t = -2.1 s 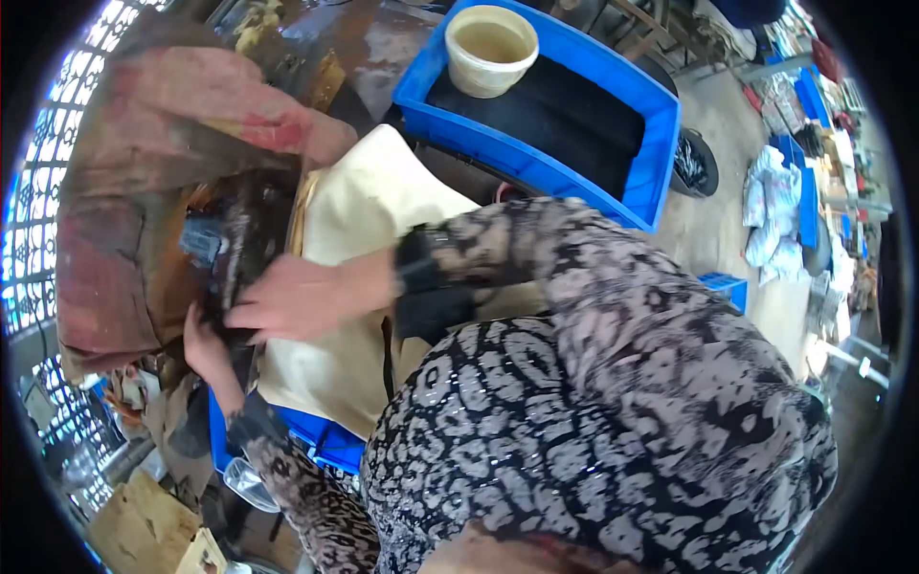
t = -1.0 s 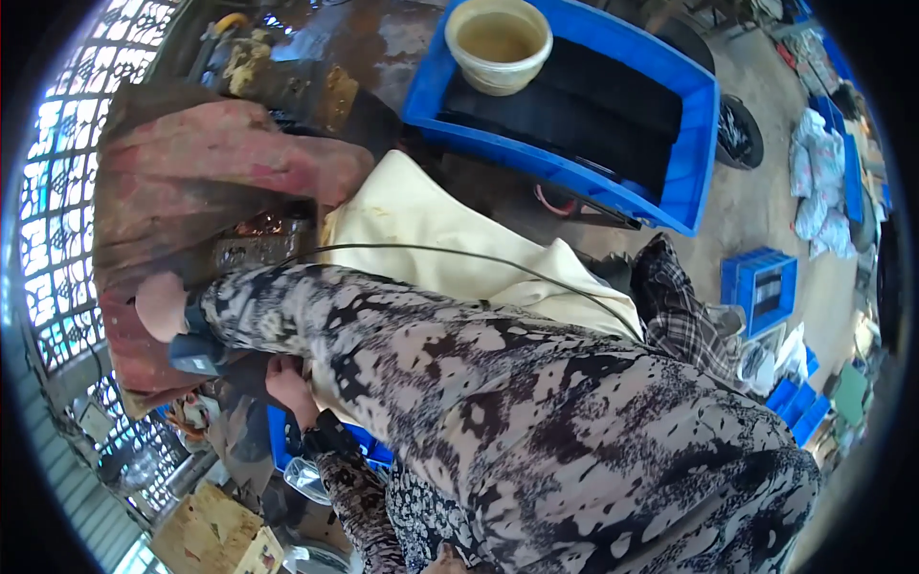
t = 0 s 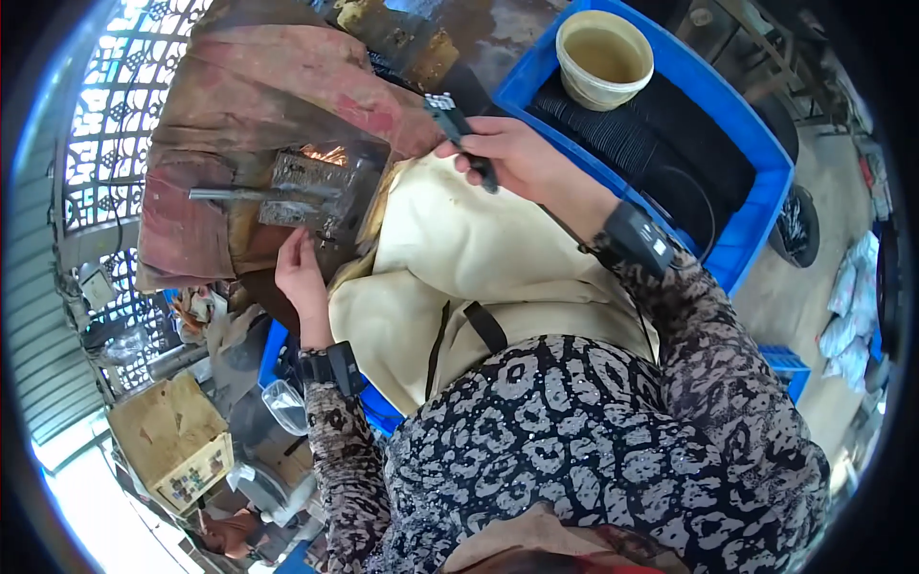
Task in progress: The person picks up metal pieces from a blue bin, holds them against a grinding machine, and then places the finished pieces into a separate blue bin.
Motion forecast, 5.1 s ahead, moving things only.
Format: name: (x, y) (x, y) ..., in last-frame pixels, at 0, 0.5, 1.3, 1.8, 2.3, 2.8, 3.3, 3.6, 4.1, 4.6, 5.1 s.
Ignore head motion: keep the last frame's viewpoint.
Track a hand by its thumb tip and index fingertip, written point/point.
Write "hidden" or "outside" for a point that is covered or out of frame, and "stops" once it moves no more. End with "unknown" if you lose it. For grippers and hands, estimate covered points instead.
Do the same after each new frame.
bunch of dark metal blades: (462, 141) (471, 152) (441, 172) (456, 192) (453, 196) (449, 178) (461, 160) (548, 141) (638, 130) (645, 105) (651, 79)
left hand: (304, 242)/(299, 232) (420, 182)/(425, 166) (428, 183)/(429, 171) (425, 193)/(429, 181) (434, 196)/(405, 155) (446, 192)/(425, 160) (453, 154)/(453, 142) (349, 186)/(341, 171) (332, 229)/(325, 219) (341, 226)/(333, 219) (335, 231)/(329, 224)
right hand: (466, 142)/(447, 143) (487, 175)/(468, 168) (462, 198)/(451, 177) (457, 193)/(444, 190) (453, 188)/(437, 202) (467, 197)/(473, 210) (479, 183)/(476, 152) (642, 134)/(643, 134) (659, 127)/(662, 128) (612, 60)/(614, 58) (651, 102)/(665, 110)

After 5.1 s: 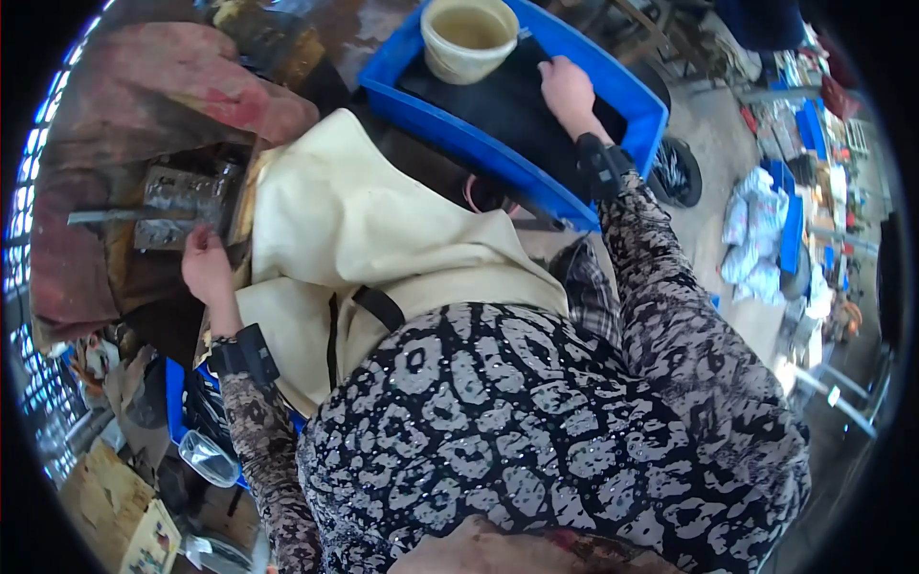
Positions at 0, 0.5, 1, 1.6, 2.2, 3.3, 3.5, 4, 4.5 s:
metal clamp jig with rod handle: (178, 211) (178, 211) (178, 211) (178, 211) (178, 211) (187, 183) (188, 186) (191, 188) (198, 231)
bunch of dark metal blades: (540, 52) (583, 176) (574, 162) hidden hidden hidden hidden hidden hidden
left hand: (210, 237)/(205, 229) (211, 229)/(205, 226) (211, 234)/(206, 229) (208, 240)/(206, 240) (191, 260)/(187, 249) (195, 278)/(194, 271) (196, 273)/(192, 262) (201, 269)/(197, 260) (175, 267)/(160, 260)
right hand: (539, 72)/(553, 80) (587, 170)/(582, 179) (569, 163)/(577, 174) (555, 149)/(563, 168) (243, 74)/(265, 65) (82, 185)/(95, 150) (77, 182)/(92, 152) (82, 185)/(93, 164) (209, 267)/(214, 254)

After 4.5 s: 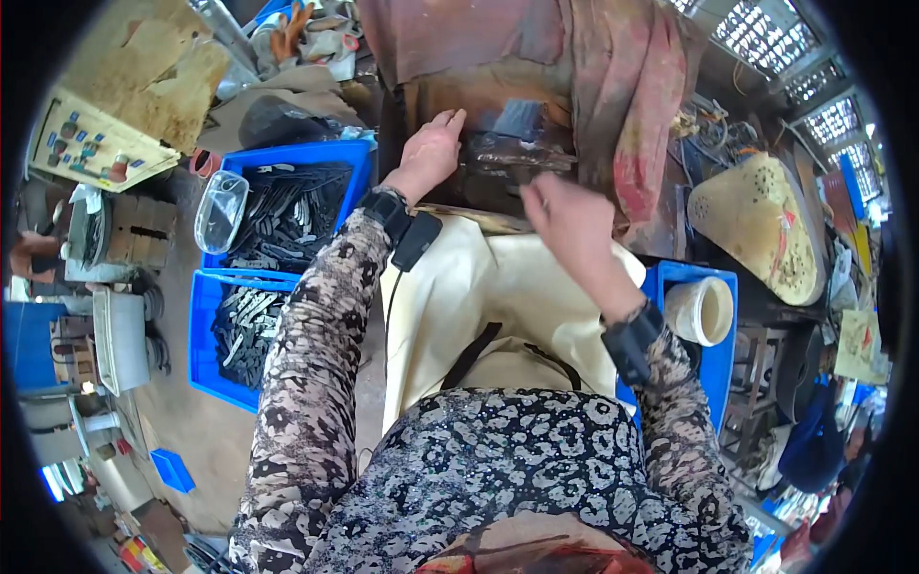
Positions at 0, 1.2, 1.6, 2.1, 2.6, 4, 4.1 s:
metal clamp jig with rod handle: (517, 158) (518, 187) (518, 187) (518, 187) (518, 187) (537, 190) (533, 190)
dark metal blade: hidden (552, 158) (580, 172) (566, 176) (575, 178) (550, 280) (544, 281)
left hand: (458, 133)/(460, 114) (461, 206)/(455, 205) (251, 326)/(253, 323) (273, 315)/(269, 316) (320, 212)/(320, 204) (473, 153)/(477, 151) (471, 155)/(475, 153)
right hand: (527, 193)/(543, 197) (538, 153)/(529, 154) (569, 174)/(559, 171) (562, 186)/(550, 181) (563, 190)/(552, 188) (536, 280)/(537, 261) (532, 287)/(532, 265)

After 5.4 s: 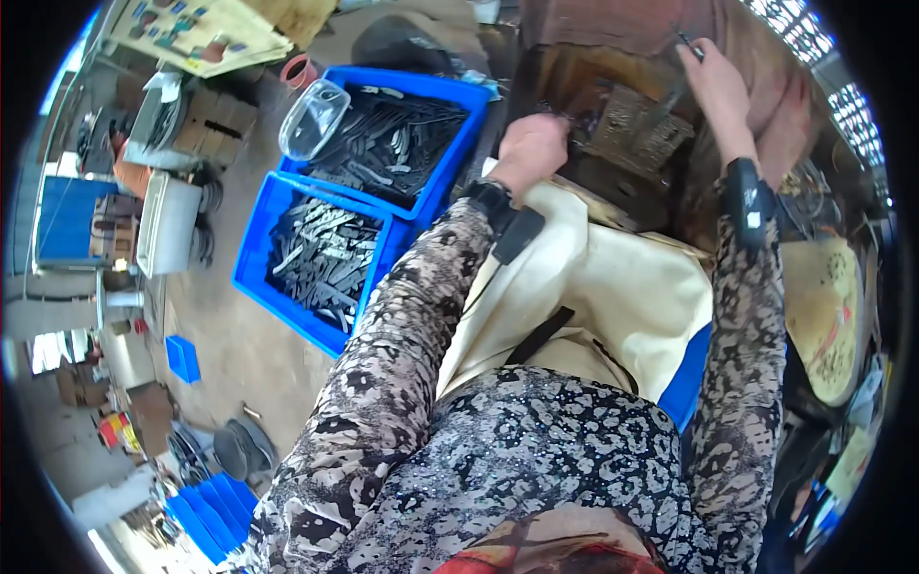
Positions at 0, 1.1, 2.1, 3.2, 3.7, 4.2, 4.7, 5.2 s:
dark metal blade: (694, 50) (682, 192) (672, 196) (662, 187) (674, 112) (675, 24) stops
left hand: (561, 138)/(560, 138) (436, 168)/(447, 150) (323, 237)/(320, 237) (569, 151)/(589, 138) (570, 148)/(588, 132) (577, 149)/(588, 134) stops
right hand: (679, 46)/(692, 49) (672, 191)/(679, 189) (665, 195)/(671, 196) (660, 199)/(664, 206) (696, 144)/(702, 155) (675, 29)/(688, 37) stops

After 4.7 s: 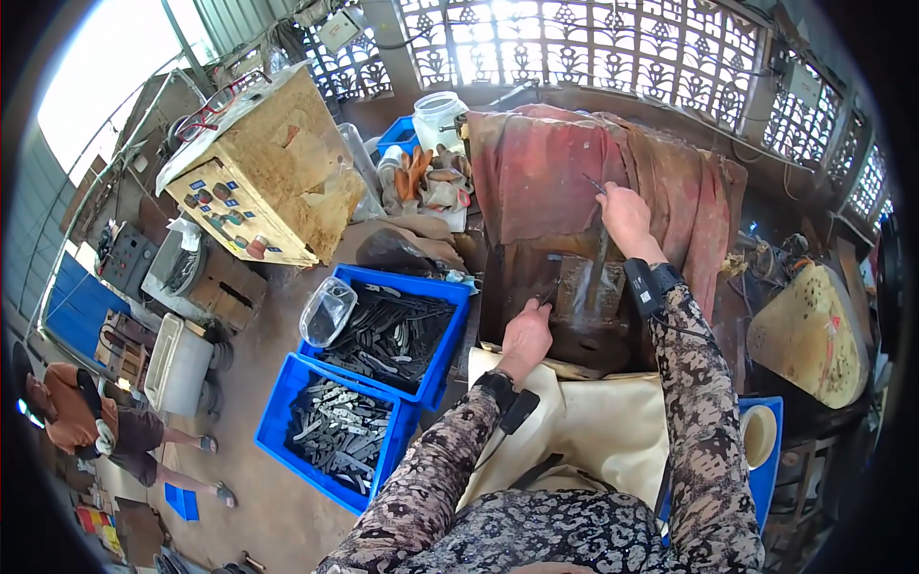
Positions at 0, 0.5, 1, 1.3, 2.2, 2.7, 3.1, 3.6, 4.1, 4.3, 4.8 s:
metal clamp jig with rod handle: (590, 291) (590, 290) (590, 293) (589, 291) (590, 292) (589, 291) (588, 290) (591, 294) (591, 309) (599, 332) (596, 342)
dark metal blade: (597, 187) (599, 185) (597, 185) (594, 183) (595, 184) (593, 184) (592, 184) (593, 183) (590, 334) (579, 406) (621, 364)
dark metal blade: (547, 291) (543, 297) hidden hidden hidden hidden hidden hidden (532, 264) (548, 283) (568, 310)
left hand: (540, 323)/(548, 309) (540, 327)/(548, 310) (539, 333)/(548, 319) (540, 331)/(546, 327) (537, 334)/(545, 320) (539, 330)/(541, 322) (541, 331)/(541, 322) (540, 328)/(538, 324) (523, 301)/(533, 279) (534, 307)/(541, 297) (538, 320)/(533, 322)
right hand: (598, 197)/(608, 197) (598, 195)/(608, 194) (598, 195)/(607, 195) (598, 195)/(605, 196) (597, 195)/(605, 196) (597, 196)/(604, 198) (597, 197)/(604, 198) (599, 199)/(603, 200) (603, 329)/(607, 319) (594, 408)/(593, 398) (606, 380)/(604, 379)

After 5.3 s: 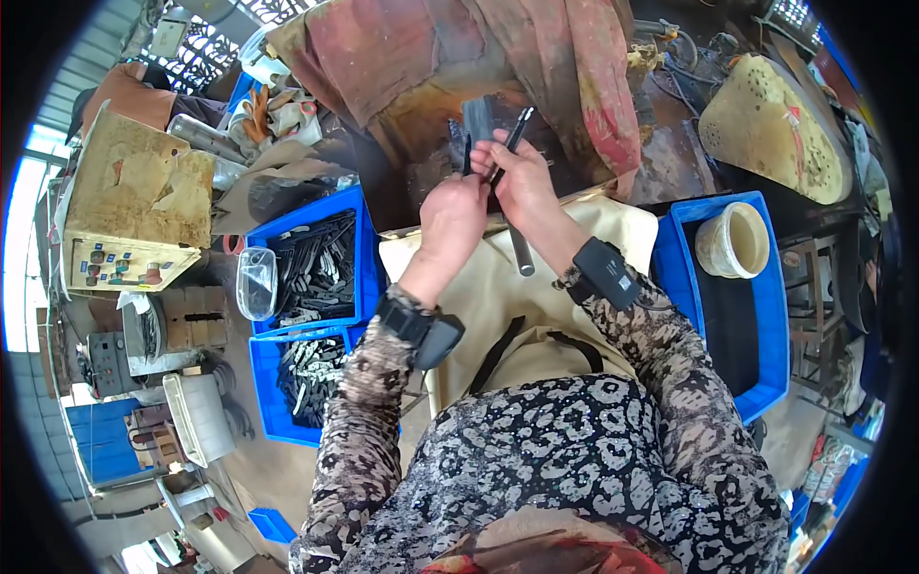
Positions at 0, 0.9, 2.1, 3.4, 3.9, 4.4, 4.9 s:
metal clamp jig with rod handle: (497, 182) (504, 175) (493, 120) stops
dark metal blade: (510, 143) (527, 275) (456, 8) (543, 146) (542, 143) (539, 150) (538, 156)
dark metal blade: hidden hidden hidden hidden hidden (296, 355) (312, 293)
left hand: (468, 193)/(473, 183) (450, 174)/(472, 161) (436, 189)/(438, 182) (305, 389)/(296, 378) (351, 380)/(344, 371) (290, 349)/(292, 346) (304, 290)/(305, 280)
right hand: (495, 140)/(492, 131) (519, 291)/(517, 263) (444, 23)/(456, 9) (535, 152)/(538, 143) (536, 151)/(538, 142) (535, 156)/(538, 148) (531, 161)/(535, 152)

